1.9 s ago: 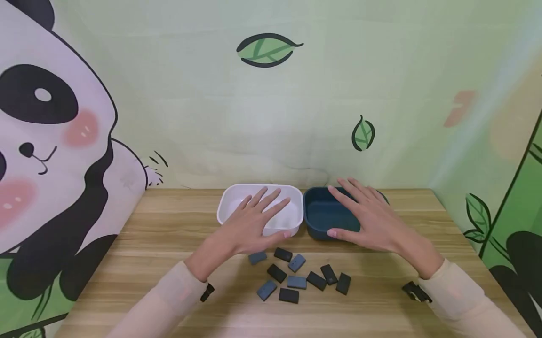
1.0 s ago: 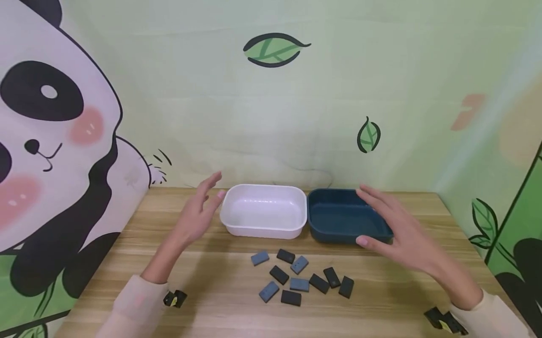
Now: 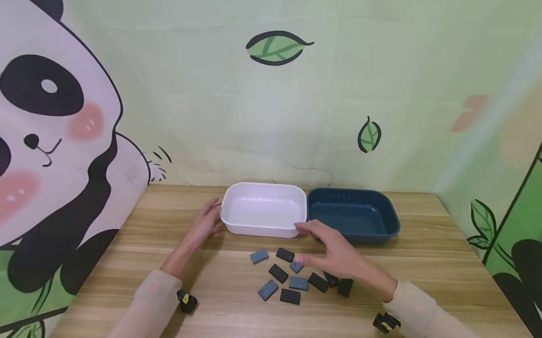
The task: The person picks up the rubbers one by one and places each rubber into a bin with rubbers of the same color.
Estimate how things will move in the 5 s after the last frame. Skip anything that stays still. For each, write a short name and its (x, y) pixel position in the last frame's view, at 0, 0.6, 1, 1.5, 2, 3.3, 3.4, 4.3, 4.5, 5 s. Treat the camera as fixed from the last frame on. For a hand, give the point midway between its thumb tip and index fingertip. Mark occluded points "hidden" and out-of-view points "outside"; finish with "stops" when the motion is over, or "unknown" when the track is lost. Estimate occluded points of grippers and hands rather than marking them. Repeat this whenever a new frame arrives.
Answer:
blue rubber: (259, 255) (259, 255) (259, 255) (256, 256) (250, 257) (246, 226) (249, 216) (253, 200) (253, 201) (254, 206)
right hand: (290, 235) (262, 252) (258, 253) (255, 251) (248, 250) (246, 221) (248, 213) (253, 197) (252, 199) (253, 202)

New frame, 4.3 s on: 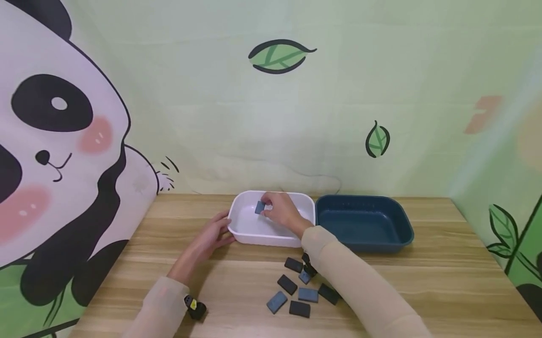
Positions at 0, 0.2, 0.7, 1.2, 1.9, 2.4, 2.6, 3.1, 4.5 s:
right hand: (259, 204) (259, 206) (260, 209) (259, 210) (282, 223) (301, 257) (305, 265) (302, 268) (302, 262)

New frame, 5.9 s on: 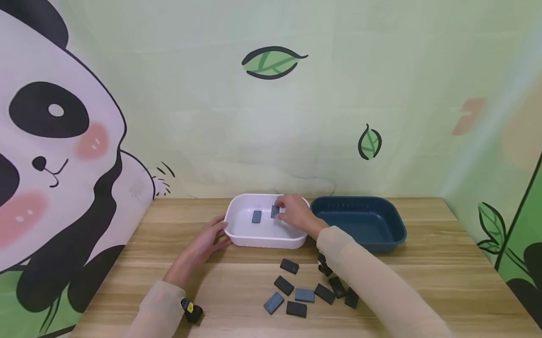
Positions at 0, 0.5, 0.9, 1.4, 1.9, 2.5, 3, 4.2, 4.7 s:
blue rubber: (274, 302) (274, 302) (274, 302) (274, 302) (274, 302) (274, 302) (274, 302) (271, 306) (265, 293)
right hand: (272, 208) (271, 212) (271, 213) (271, 218) (269, 224) (275, 273) (274, 292) (268, 297) (262, 283)

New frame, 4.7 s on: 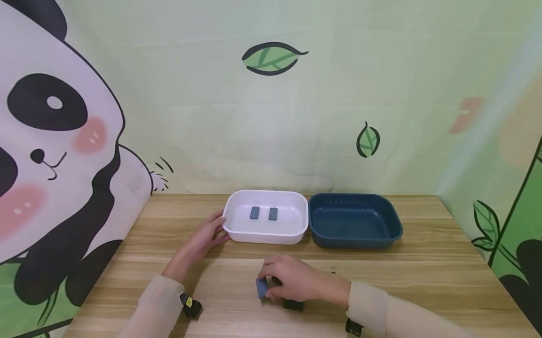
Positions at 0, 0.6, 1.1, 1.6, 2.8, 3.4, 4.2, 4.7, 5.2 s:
blue rubber: (263, 288) (253, 234) (252, 221) (251, 225) stops
right hand: (260, 278) (253, 230) (251, 217) (251, 221) (251, 223) (251, 223) (254, 217) (268, 225) (285, 268)

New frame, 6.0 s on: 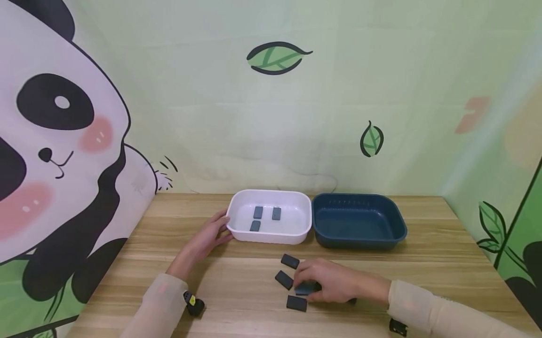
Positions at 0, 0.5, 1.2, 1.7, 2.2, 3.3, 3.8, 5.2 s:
blue rubber: (305, 289) (305, 289) (305, 291) (306, 292) (302, 279) (278, 220) (274, 225) (274, 228)
right hand: (294, 285) (296, 285) (298, 283) (299, 283) (296, 269) (275, 216) (271, 220) (272, 222)

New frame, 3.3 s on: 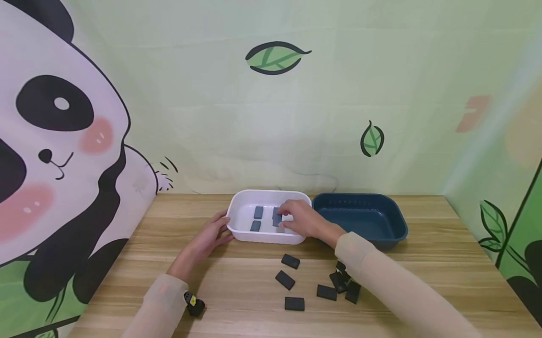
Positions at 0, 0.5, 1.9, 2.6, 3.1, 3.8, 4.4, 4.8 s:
left hand: (231, 211) (230, 210) (230, 211) (230, 211) (230, 211) (227, 201) (268, 207) (282, 234)
right hand: (275, 216) (272, 220) (272, 222) (272, 223) (272, 222) (279, 212) (312, 207) (360, 203)

